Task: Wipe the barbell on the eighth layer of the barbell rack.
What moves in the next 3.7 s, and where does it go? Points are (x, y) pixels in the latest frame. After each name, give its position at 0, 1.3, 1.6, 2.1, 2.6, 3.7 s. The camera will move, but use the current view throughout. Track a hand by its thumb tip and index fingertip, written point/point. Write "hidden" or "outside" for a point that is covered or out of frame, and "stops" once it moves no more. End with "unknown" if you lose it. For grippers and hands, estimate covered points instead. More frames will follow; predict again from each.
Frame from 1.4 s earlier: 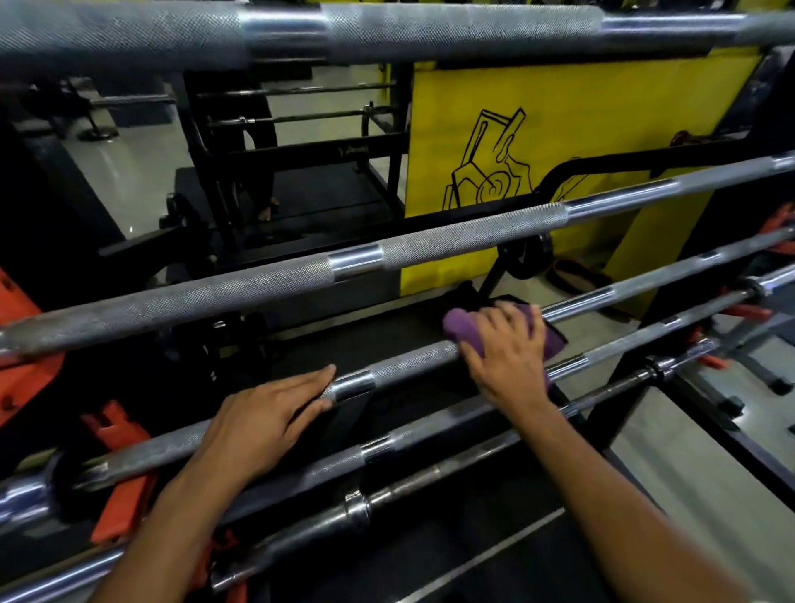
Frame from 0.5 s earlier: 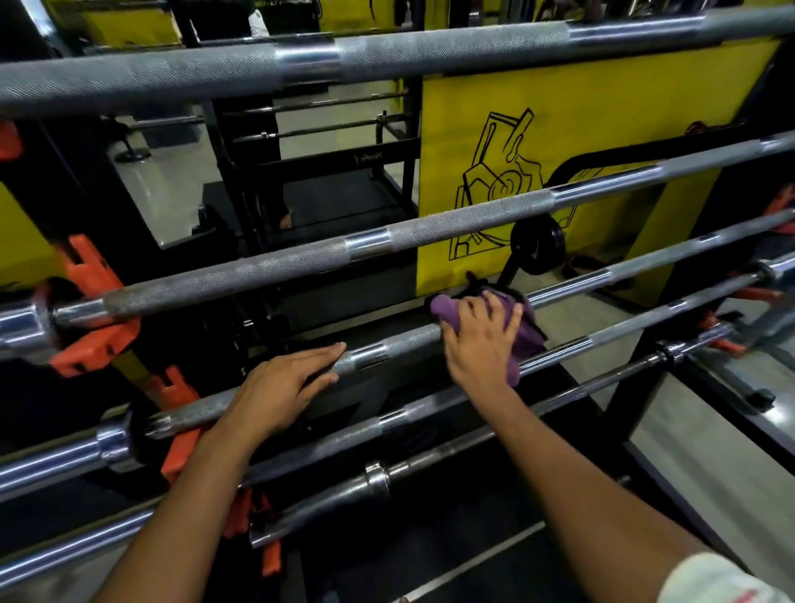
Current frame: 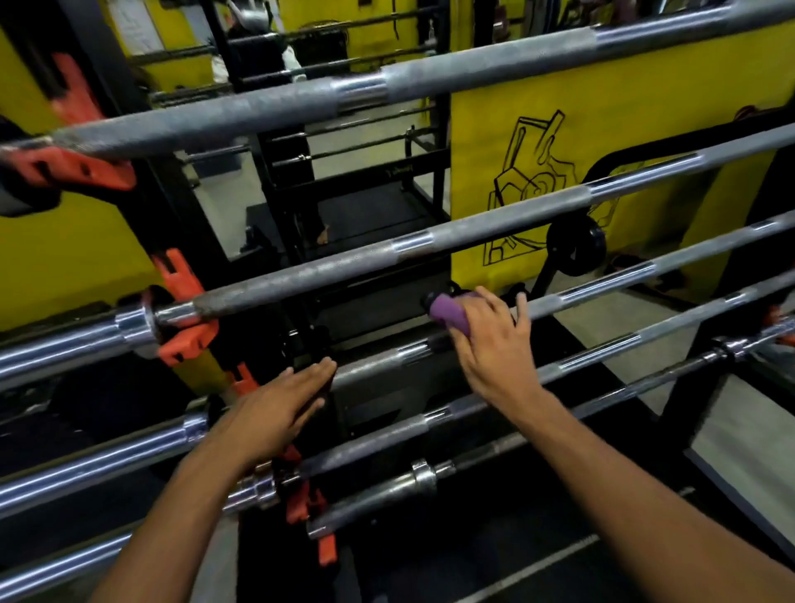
purple cleaning cloth: (470, 313) (440, 351) (325, 389) (393, 366) (350, 509) hidden
left hand: (325, 398)/(335, 359) (203, 422)/(200, 396) (207, 424)/(205, 393) (208, 422)/(208, 395) (310, 472)/(316, 429) (427, 369)/(435, 341)
right hand: (456, 326)/(459, 305) (377, 360)/(389, 344) (271, 415)/(274, 384) (336, 390)/(340, 367) (334, 449)/(318, 430) unknown

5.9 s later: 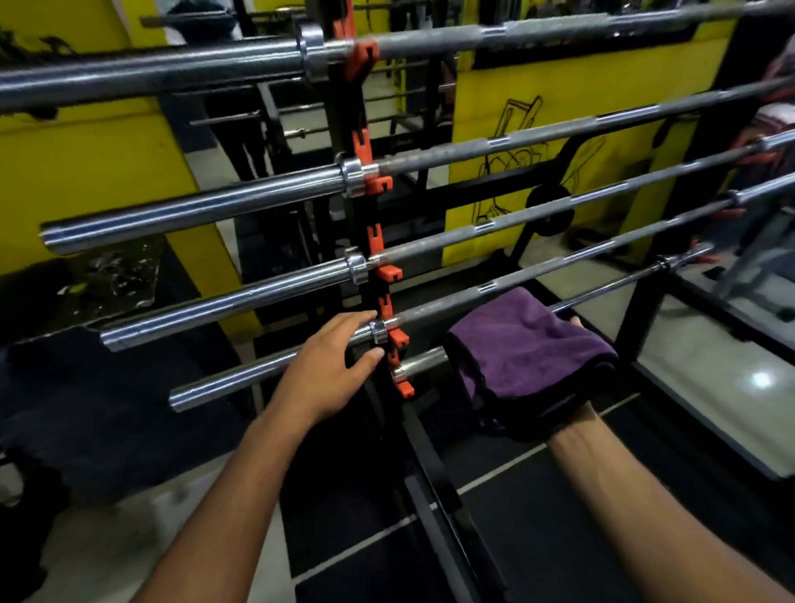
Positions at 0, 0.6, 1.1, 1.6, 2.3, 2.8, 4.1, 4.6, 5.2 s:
purple cleaning cloth: hidden hidden (546, 215) (507, 232) (498, 233) (498, 233) (461, 238) (434, 248) (389, 263)
left hand: (386, 348)/(383, 309) (435, 252)/(443, 217) (424, 251)/(459, 224) (430, 251)/(459, 227) (432, 250)/(458, 226) (437, 247)/(459, 227) (357, 250)/(365, 244) (357, 251)/(365, 245) (318, 257)/(327, 249)

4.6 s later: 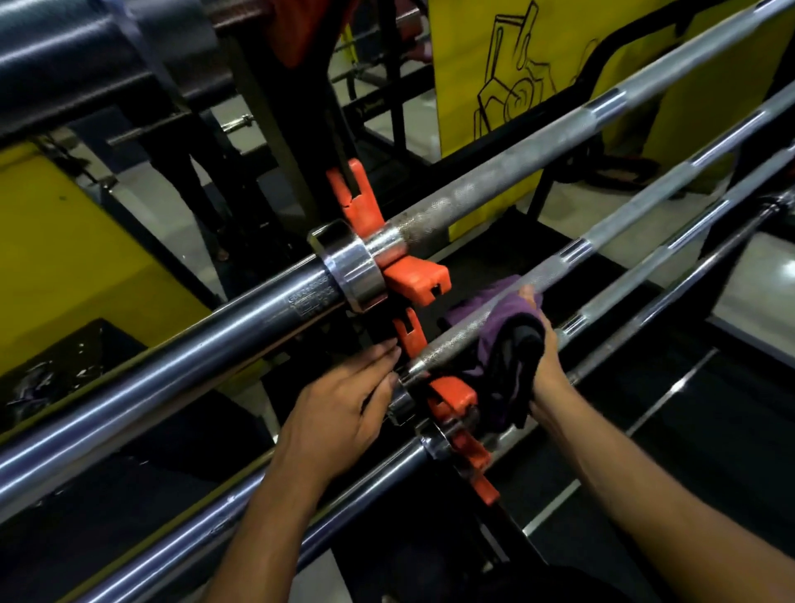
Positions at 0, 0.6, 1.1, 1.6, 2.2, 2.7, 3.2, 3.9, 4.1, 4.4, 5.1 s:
purple cleaning cloth: (521, 331) (467, 417) (478, 457) (392, 426) (377, 391) (381, 527) (358, 444) (404, 509) (404, 521) (402, 571) (344, 456)
left hand: (390, 379)/(397, 350) (326, 419)/(337, 386) (302, 466)/(315, 416) (273, 508)/(290, 449) (275, 508)/(290, 451) (273, 505)/(289, 448) (273, 505)/(290, 448) (271, 501)/(289, 443) (270, 508)/(286, 444) (221, 539)/(258, 469) (213, 568)/(220, 490)

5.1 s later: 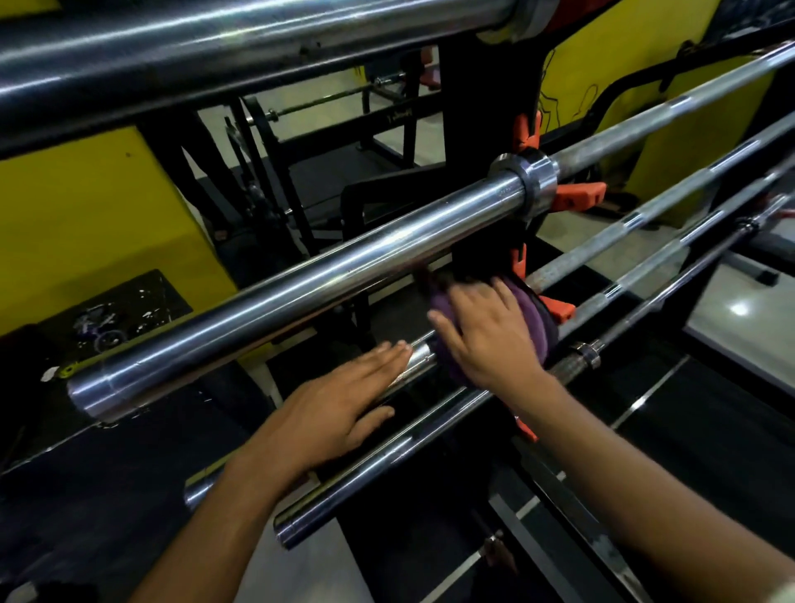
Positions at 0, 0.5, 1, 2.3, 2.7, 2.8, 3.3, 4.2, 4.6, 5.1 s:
purple cleaning cloth: (497, 329) (477, 332) (471, 332) (461, 387) (461, 382) (461, 380) (461, 374) (416, 366) (356, 414) (339, 418)
left hand: (393, 410)/(409, 345) (387, 412)/(406, 356) (386, 407)/(401, 356) (387, 406)/(397, 357) (375, 399)/(394, 357) (373, 399)/(393, 357) (375, 401)/(394, 356) (249, 497)/(272, 443) (253, 499)/(265, 449) (246, 526)/(258, 454)
right hand: (439, 304)/(449, 292) (412, 321)/(431, 324) (419, 331)/(444, 320) (504, 344)/(465, 339) unknown

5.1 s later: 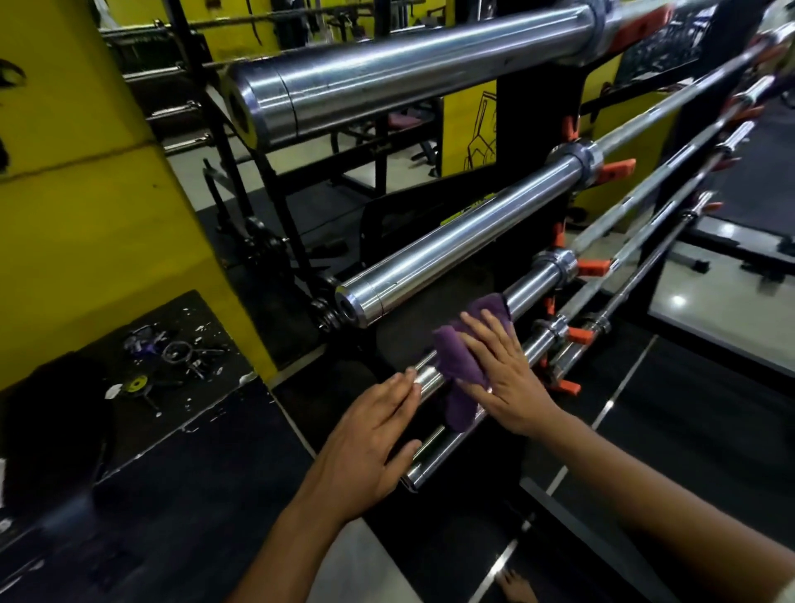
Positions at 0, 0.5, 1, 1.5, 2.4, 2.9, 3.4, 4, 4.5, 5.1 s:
purple cleaning cloth: (467, 353) (463, 367) (436, 389) (407, 412) (490, 501) (544, 443) (533, 364) (502, 326) (502, 322) (399, 403)
left hand: (419, 441)/(418, 382) (389, 316)/(394, 246) (401, 297)/(415, 245) (403, 295)/(417, 243) (452, 486)/(451, 460) (580, 486)/(578, 454) (447, 392)/(462, 350) (433, 398)/(446, 359) (434, 398)/(448, 361) (429, 277)/(453, 223)
right hand: (456, 371)/(454, 329) (440, 342)/(444, 331) (409, 370)/(417, 358) (385, 385)/(392, 371) (484, 457)/(467, 441) (588, 443)/(553, 446) (564, 330)/(517, 327) (546, 305)/(515, 298) (545, 299)/(510, 295) (418, 368)/(404, 375)

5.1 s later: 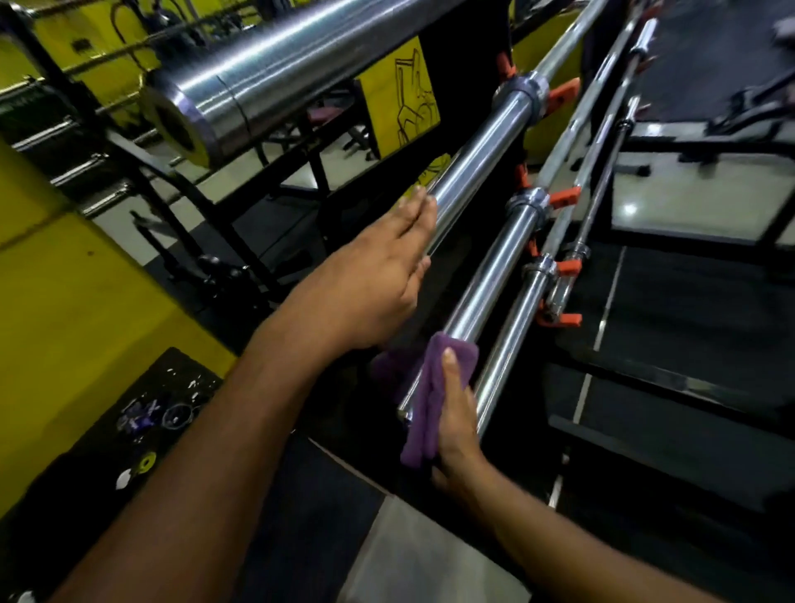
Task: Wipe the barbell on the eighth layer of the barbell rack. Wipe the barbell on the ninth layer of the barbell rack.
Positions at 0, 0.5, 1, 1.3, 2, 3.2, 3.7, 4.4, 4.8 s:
purple cleaning cloth: (429, 390) (437, 368) (461, 456) (601, 462) outside outside outside outside outside
left hand: (427, 254)/(432, 190) (423, 257)/(425, 193) (423, 253)/(421, 195) (479, 316)/(497, 249) outside outside outside outside outside
right hand: (438, 349)/(422, 361) (439, 332)/(423, 350) (463, 414)/(451, 415) (635, 442)/(643, 394) outside outside outside outside outside

